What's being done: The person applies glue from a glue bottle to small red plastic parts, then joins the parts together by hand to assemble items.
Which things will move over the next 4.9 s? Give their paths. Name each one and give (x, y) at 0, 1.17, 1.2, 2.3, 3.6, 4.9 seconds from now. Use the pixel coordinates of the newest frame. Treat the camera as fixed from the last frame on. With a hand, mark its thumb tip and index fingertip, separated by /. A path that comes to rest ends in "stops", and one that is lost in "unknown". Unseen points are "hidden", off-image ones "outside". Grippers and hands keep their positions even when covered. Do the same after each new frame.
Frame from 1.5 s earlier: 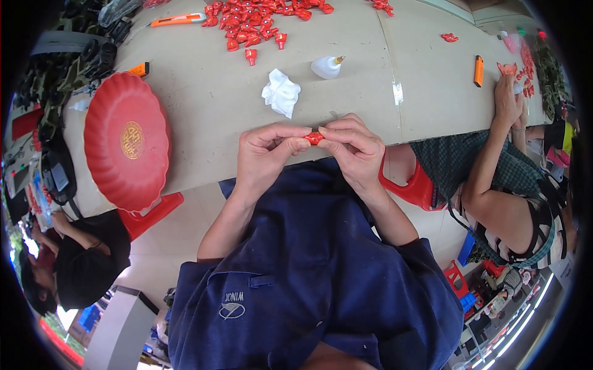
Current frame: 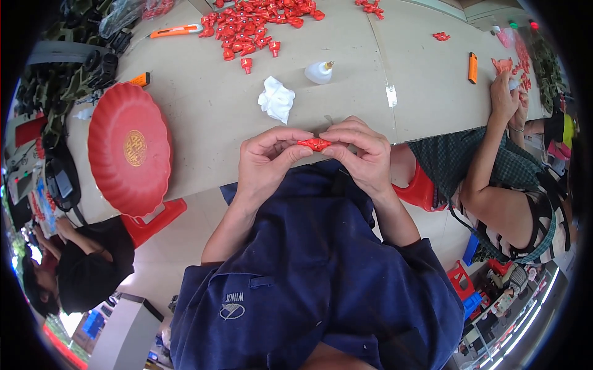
small red plastic part: (315, 144) (323, 149) (324, 149) (324, 150) (385, 1) (385, 1)
red plastic figure with limbs: (373, 9) (373, 9) (373, 9) (373, 9) (371, 8) (326, 151)
left hand: (307, 148)/(310, 135) (313, 153)/(316, 144) (314, 153)/(316, 143) (314, 154)/(316, 143) (278, 123)/(282, 116) (320, 159)/(321, 140)
right hand: (324, 153)/(323, 135) (332, 152)/(335, 139) (333, 152)/(336, 139) (332, 153)/(336, 144) (378, 23)/(380, 18) (336, 146)/(330, 144)

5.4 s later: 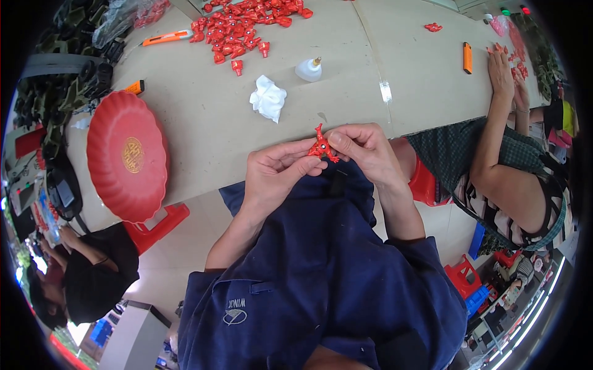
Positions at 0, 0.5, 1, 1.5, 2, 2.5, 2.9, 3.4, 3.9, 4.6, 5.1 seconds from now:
red plastic figure with limbs: (322, 146) (314, 145) (296, 134) (308, 138) (299, 140) (287, 137) (288, 134) (289, 135) (273, 129) (264, 119) (265, 119)
glue bottle with yellow nozzle: (309, 69) (309, 69) (309, 69) (309, 69) (309, 69) (309, 69) (309, 69) (309, 69) (318, 71) (332, 138) (328, 137)
left hand: (313, 159)/(316, 139) (311, 151)/(307, 124) (294, 140)/(291, 127) (300, 146)/(302, 122) (295, 148)/(296, 136) (291, 149)/(296, 127) (290, 144)/(294, 124) (295, 142)/(300, 123) (281, 136)/(283, 115) (277, 126)/(272, 104) (278, 127)/(274, 107)
right hand: (332, 133)/(321, 139) (318, 133)/(317, 136) (314, 147)/(315, 127) (321, 144)/(314, 128) (317, 133)/(312, 124) (306, 129)/(300, 128) (307, 126)/(302, 121) (322, 114)/(319, 108) (307, 82)/(311, 58) (322, 147)/(326, 121) (319, 148)/(322, 121)

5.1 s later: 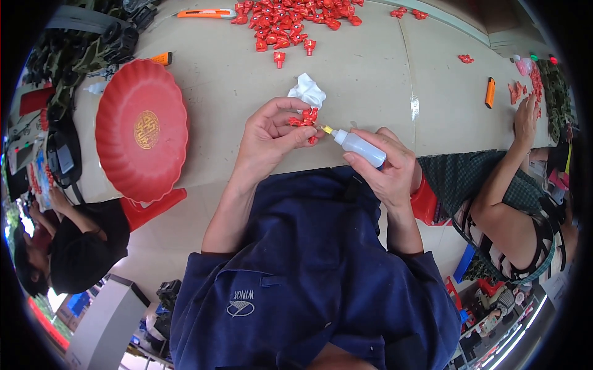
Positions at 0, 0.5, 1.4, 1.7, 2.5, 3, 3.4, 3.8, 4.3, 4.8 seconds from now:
red plastic figure with limbs: (307, 119) (307, 119) (309, 120) (310, 120) (299, 133) (302, 136) (298, 138) (294, 137) (289, 126) (291, 124)
glue bottle with yellow nozzle: (359, 148) (359, 147) (376, 141) (377, 96) (372, 85) stops
crumpled white tissue: (308, 91) (308, 91) (308, 91) (308, 91) (308, 91) (308, 91) (308, 91) (308, 91) (311, 83) (309, 117)
left hand: (311, 128)/(309, 107) (312, 128)/(309, 107) (313, 130)/(311, 106) (313, 132)/(314, 107) (292, 143)/(291, 124) (297, 146)/(297, 127) (300, 149)/(304, 122) (293, 145)/(301, 118) (290, 135)/(293, 112) (292, 131)/(294, 108)
right hand: (348, 156)/(356, 130) (347, 157)/(356, 131) (360, 148)/(371, 124) (370, 105)/(378, 86) (319, 124)/(308, 118) (317, 132)/(307, 122) (313, 127)/(314, 123) (309, 123)/(306, 120) (322, 104)/(315, 92) (324, 134)/(312, 129)

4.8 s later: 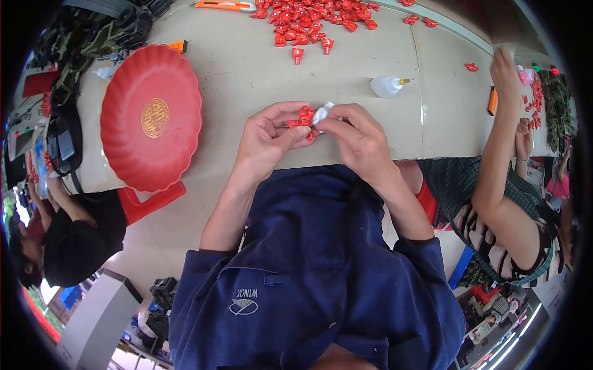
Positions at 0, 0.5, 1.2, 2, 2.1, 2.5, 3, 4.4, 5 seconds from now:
red plastic figure with limbs: (305, 119) (305, 120) (324, 142) (327, 152) (327, 152) (330, 149) stops
crumpled white tissue: (323, 114) (341, 109) (328, 113) stops
left hand: (306, 126)/(308, 104) (306, 128)/(308, 105) (322, 146)/(330, 128) (327, 157)/(337, 138) (328, 157)/(337, 138) (323, 150)/(330, 135) (322, 148)/(328, 139) (322, 145)/(324, 142) (321, 146)/(326, 136)
right hand: (337, 131)/(326, 125) (349, 121)/(346, 105) (343, 142)/(336, 127) (345, 152)/(339, 142) (345, 152)/(339, 143) (347, 156)/(346, 145) (342, 162)/(343, 143) (339, 156)/(336, 146) (339, 160)/(339, 140)

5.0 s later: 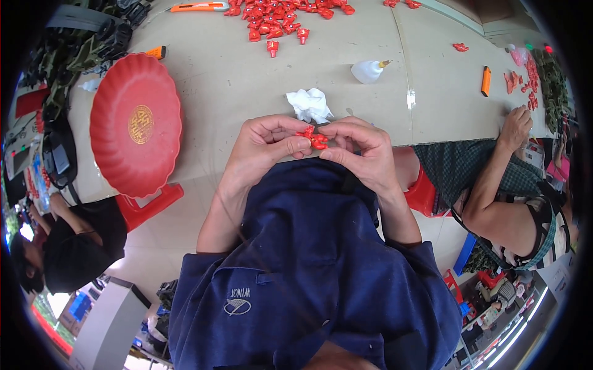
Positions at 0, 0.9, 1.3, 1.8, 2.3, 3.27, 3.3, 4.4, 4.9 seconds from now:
red plastic figure with limbs: (314, 140) (425, 60) outside (418, 47) (387, 136) (370, 132) (370, 131) (424, 53) outside
left hand: (304, 138)/(309, 128) (302, 131)/(311, 123) (303, 132)/(311, 123) (312, 143)/(322, 135) (386, 140)/(389, 134) (368, 133)/(373, 125) (367, 133)/(373, 124) (366, 135)/(375, 131) (364, 143)/(374, 144)
right hand: (324, 152)/(322, 131) (436, 67)/(432, 58) outside (442, 40)/(433, 58) (410, 126)/(398, 144) (397, 128)/(386, 135) (397, 128)/(386, 134) (445, 52)/(439, 66) (464, 39)/(463, 35)

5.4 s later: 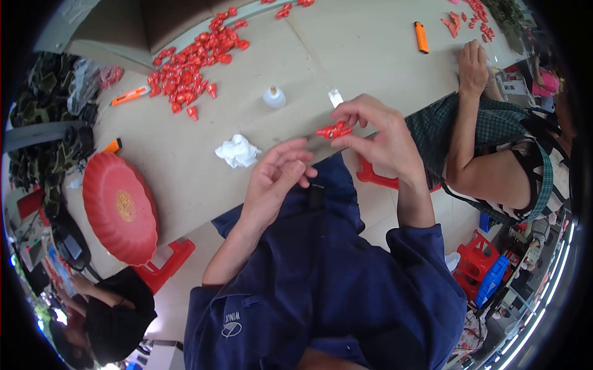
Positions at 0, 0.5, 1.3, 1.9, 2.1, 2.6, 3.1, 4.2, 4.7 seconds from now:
small red plastic part: (335, 131) (288, 173) (238, 163) (242, 163) (243, 163) stops
glue bottle with yellow nozzle: (274, 97) (274, 97) (290, 119) (303, 164) (302, 166) (300, 166) (301, 167) stops
left hand: (300, 161)/(306, 146) (281, 174)/(286, 163) (241, 169)/(249, 149) (244, 169)/(248, 146) (245, 169)/(248, 147) stops
right hand: (338, 139)/(338, 112) (295, 181)/(295, 162) (285, 129)/(285, 105) (298, 174)/(295, 149) (297, 175)/(293, 151) (297, 175)/(292, 153) (298, 176)/(293, 154) stops

